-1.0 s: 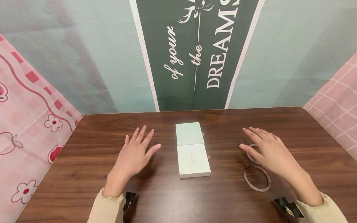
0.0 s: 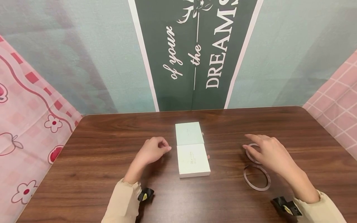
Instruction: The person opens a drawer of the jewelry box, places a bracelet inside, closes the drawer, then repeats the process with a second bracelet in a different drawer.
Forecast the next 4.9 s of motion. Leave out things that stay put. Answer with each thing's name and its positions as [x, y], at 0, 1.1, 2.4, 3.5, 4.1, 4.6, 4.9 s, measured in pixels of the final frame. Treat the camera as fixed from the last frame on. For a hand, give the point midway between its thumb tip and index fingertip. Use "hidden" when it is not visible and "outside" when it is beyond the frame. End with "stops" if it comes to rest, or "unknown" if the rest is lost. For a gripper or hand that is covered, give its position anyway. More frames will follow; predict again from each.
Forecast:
left hand: [172, 149] [179, 154] stops
right hand: [250, 142] [248, 145] [231, 148] [213, 156] [213, 158] stops

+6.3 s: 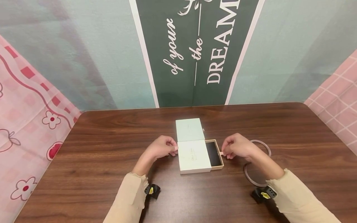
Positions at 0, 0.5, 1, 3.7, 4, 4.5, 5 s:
right hand: [228, 154] [237, 153] [239, 153] [269, 162] [272, 165] [271, 167] [269, 169]

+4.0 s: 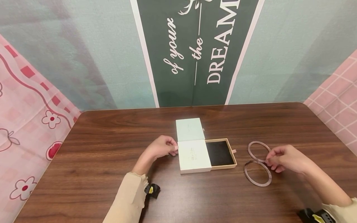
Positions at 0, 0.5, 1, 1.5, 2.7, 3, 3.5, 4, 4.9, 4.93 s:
pale purple bangle bracelet: [258, 173] [258, 173] [258, 174] [258, 175] [257, 170] [258, 168] [257, 164] [255, 157] [246, 151] [246, 151]
right hand: [273, 164] [271, 166] [269, 168] [270, 168] [272, 165] [272, 163] [272, 158] [271, 150] [262, 143] [261, 143]

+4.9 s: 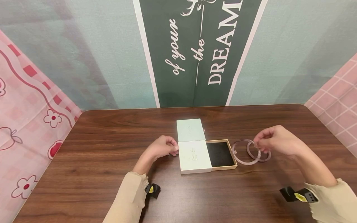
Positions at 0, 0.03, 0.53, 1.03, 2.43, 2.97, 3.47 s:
pale purple bangle bracelet: [247, 152] [246, 152] [238, 147] [232, 147] [220, 151] stops
right hand: [262, 145] [262, 144] [253, 141] [245, 141] [233, 144] [230, 145] [231, 146]

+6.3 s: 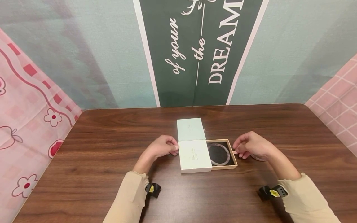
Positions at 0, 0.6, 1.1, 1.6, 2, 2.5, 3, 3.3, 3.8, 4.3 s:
black-lined jewelry box drawer: [221, 154] [221, 154] [221, 154] [221, 154] [220, 154] [218, 154] [216, 154] [215, 155] stops
right hand: [241, 152] [239, 153] [238, 153] [238, 152] [236, 152] [231, 152] [229, 152] [227, 152] [224, 153] [221, 153]

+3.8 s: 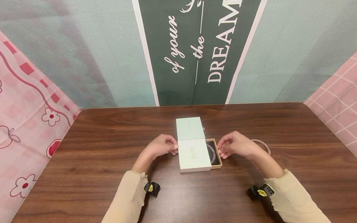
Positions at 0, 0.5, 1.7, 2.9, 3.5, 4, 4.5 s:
right hand: [223, 152] [221, 152] [213, 154] [213, 155] [215, 154] stops

